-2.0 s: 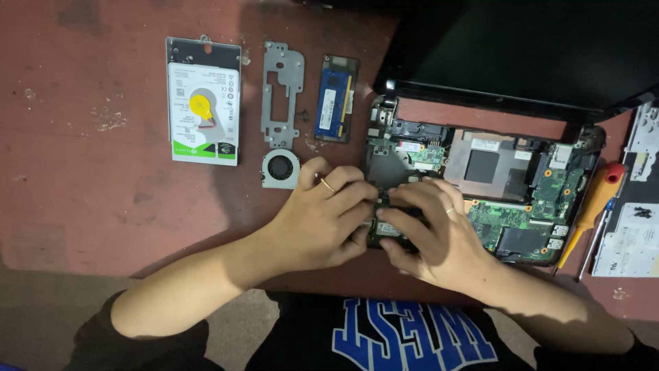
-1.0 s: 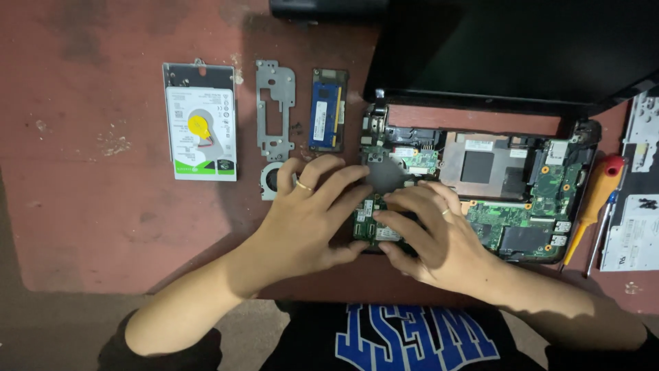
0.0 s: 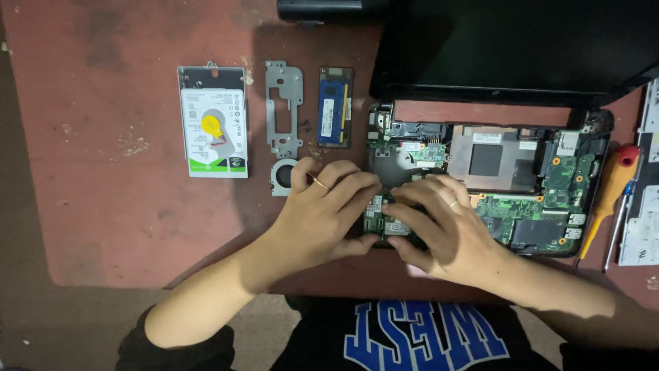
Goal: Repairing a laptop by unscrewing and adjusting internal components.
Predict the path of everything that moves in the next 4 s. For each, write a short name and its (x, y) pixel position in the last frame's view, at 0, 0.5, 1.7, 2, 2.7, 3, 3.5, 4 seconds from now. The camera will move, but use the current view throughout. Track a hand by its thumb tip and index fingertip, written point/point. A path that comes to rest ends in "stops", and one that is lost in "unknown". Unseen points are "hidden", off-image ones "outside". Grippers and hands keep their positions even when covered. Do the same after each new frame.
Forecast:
small green circuit board: (374, 214) (333, 204) (333, 190) (333, 190) (333, 190) (333, 190) hidden hidden
left hand: (378, 238)/(374, 185) (323, 225)/(349, 183) unknown
right hand: (389, 240)/(390, 209) (392, 239)/(392, 213) (383, 229)/(385, 198) (384, 226)/(383, 191) (465, 205)/(424, 174) (467, 195)/(462, 180) (446, 202)/(434, 197) (443, 202)/(432, 194)

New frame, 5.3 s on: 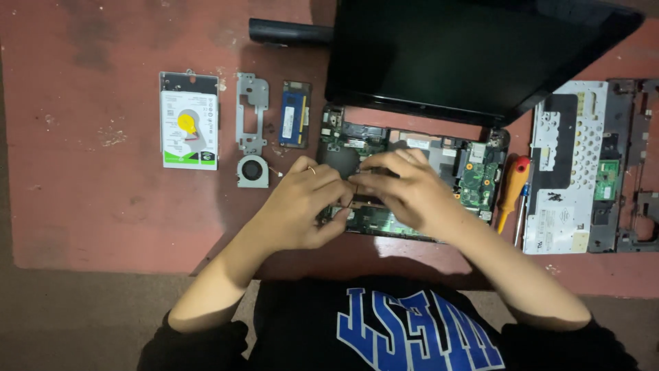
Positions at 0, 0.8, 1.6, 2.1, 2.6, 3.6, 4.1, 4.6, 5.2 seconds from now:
yellow screwdriver with red cap: (513, 192) (513, 192) (513, 192) (513, 192) (513, 192) (513, 192) (511, 193) (509, 195) (506, 231)
thin black wire: (353, 185) (337, 179) (343, 170) (343, 169) (344, 169) (338, 168) hidden hidden hidden
left hand: (349, 212)/(343, 208) (330, 179)/(321, 181) (336, 166)/(336, 164) (334, 161)/(336, 161) (338, 162)/(335, 167) (331, 167)/(330, 163) (357, 215)/(361, 163) (374, 237)/(376, 180) (383, 235)/(379, 178)
right hand: (369, 188)/(358, 182) (352, 171)/(351, 171) (352, 166)/(353, 162) (350, 163)/(352, 160) (352, 162)/(353, 159) (346, 168)/(352, 167) (480, 161)/(481, 144) (505, 199)/(533, 168) (488, 232)/(535, 225)

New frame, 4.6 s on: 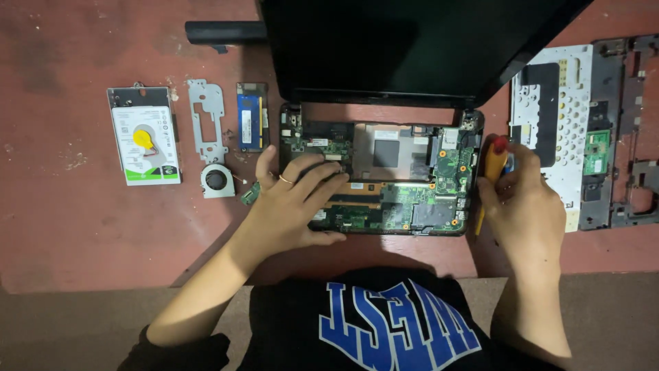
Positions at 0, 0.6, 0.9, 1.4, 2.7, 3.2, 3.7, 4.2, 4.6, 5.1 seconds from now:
small green circuit board: (251, 193) (251, 193) (251, 193) (263, 181) stops
yellow screwdriver with red cap: (491, 177) (472, 221) (436, 231) (469, 217) (436, 234) (431, 239) (423, 243) (408, 228) (409, 221) (415, 219)
left hand: (348, 236)/(341, 178) (356, 233)/(346, 175) (357, 233)/(347, 175) (266, 186)/(259, 180) (349, 221)/(361, 202) (359, 220)/(368, 210) (359, 220)/(367, 211) (356, 222)/(368, 209) (362, 222)/(363, 219) (407, 226)/(416, 212)
right hand: (484, 184)/(511, 149) (454, 227)/(496, 221) (420, 231)/(470, 245) (467, 215)/(521, 235) (419, 236)/(466, 254) (416, 238)/(456, 256) (411, 243)/(435, 246) (397, 241)/(409, 237) (426, 241)/(423, 252) (426, 248)/(424, 226)

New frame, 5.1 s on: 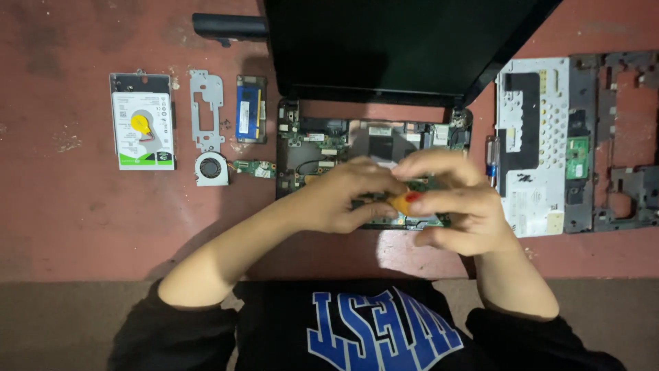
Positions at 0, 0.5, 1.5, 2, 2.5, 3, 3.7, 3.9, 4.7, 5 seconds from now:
yellow screwdriver with red cap: (404, 203) (405, 194) (404, 197) (408, 196) (408, 198) (408, 198) (408, 195) (405, 201) (441, 191) (464, 182)
left hand: (396, 214)/(405, 202) (390, 204)/(403, 179) (369, 195)/(390, 183) (367, 202)/(374, 186) (368, 202)/(376, 187) (365, 203)/(372, 188) (367, 203)/(375, 187) (367, 200)/(370, 190) (380, 203)/(372, 193) (372, 192)/(364, 195)
right hand: (414, 233)/(412, 209) (420, 204)/(414, 184) (421, 210)/(414, 201) (419, 218)/(416, 192) (412, 216)/(416, 207) (422, 219)/(416, 196) (418, 208)/(424, 187) (414, 220)/(416, 201) (471, 196)/(468, 183) (498, 178)/(511, 170)

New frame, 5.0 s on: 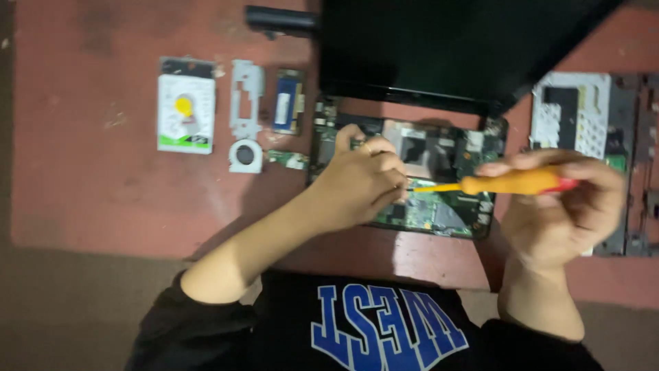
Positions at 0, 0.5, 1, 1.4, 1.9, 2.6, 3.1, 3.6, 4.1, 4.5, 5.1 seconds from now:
yellow screwdriver with red cap: (505, 183) (500, 169) (414, 199) (412, 188) (406, 181) (385, 170) (379, 172) (387, 168) (398, 166) (399, 170) (391, 169)
left hand: (405, 190)/(396, 193) (204, 173)/(203, 172) (209, 173)/(210, 167) (216, 173)/(213, 158) (355, 196)/(357, 189) (357, 193)/(357, 194) (355, 171)/(374, 155) (386, 189)/(391, 152) (382, 183)/(371, 175) (380, 189)/(384, 168) (386, 193)/(382, 160)
right hand: (541, 182)/(556, 173) (549, 153)/(514, 143) (434, 218)/(447, 200) (407, 201)/(434, 186) (392, 192)/(429, 179) (369, 186)/(386, 164) (392, 193)/(387, 189) (399, 189)/(405, 163) (411, 187)/(429, 156) (408, 189)/(424, 150) (405, 191)/(419, 159)

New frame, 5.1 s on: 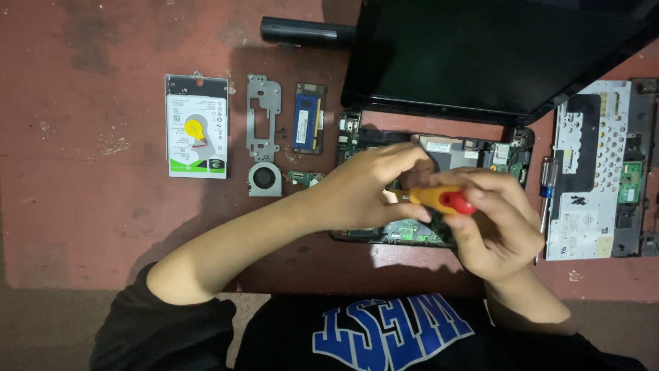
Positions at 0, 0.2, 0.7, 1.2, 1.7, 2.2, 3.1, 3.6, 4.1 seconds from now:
yellow screwdriver with red cap: (435, 198) (439, 198) (438, 197) (441, 202) (438, 203) (445, 200) (451, 198) (463, 195) (472, 195)
left hand: (428, 222)/(423, 186) (420, 208)/(418, 203) (422, 207)/(430, 193) (417, 214)/(426, 191) (410, 217)/(407, 186) (378, 195)/(379, 184) (393, 200)/(383, 182) (375, 192)/(380, 188) (389, 198)/(383, 190)
right hand: (450, 219)/(468, 189) (456, 218)/(466, 194) (450, 218)/(461, 191) (448, 223)/(474, 190) (440, 231)/(459, 196) (458, 222)/(470, 193) (457, 224)/(462, 193) (451, 194)/(488, 194) (463, 196)/(501, 197)

